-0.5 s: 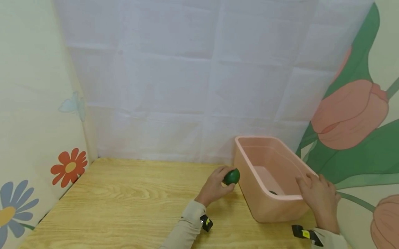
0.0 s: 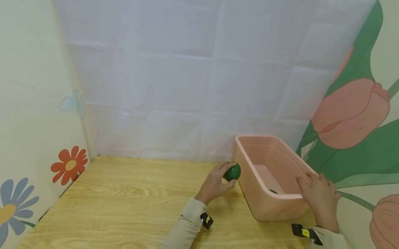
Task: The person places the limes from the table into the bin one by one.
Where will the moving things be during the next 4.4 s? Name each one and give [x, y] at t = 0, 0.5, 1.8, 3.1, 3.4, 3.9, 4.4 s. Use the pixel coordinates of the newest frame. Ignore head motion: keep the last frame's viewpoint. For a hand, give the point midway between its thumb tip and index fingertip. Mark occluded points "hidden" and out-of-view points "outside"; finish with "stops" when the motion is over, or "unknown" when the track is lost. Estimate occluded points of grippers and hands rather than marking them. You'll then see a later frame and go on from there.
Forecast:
dark green lime: [233, 172] [234, 169] [239, 169] [252, 170] [253, 168] [260, 167] [265, 164]
left hand: [240, 174] [241, 171] [245, 170] [258, 172] [255, 175] [261, 176] unknown

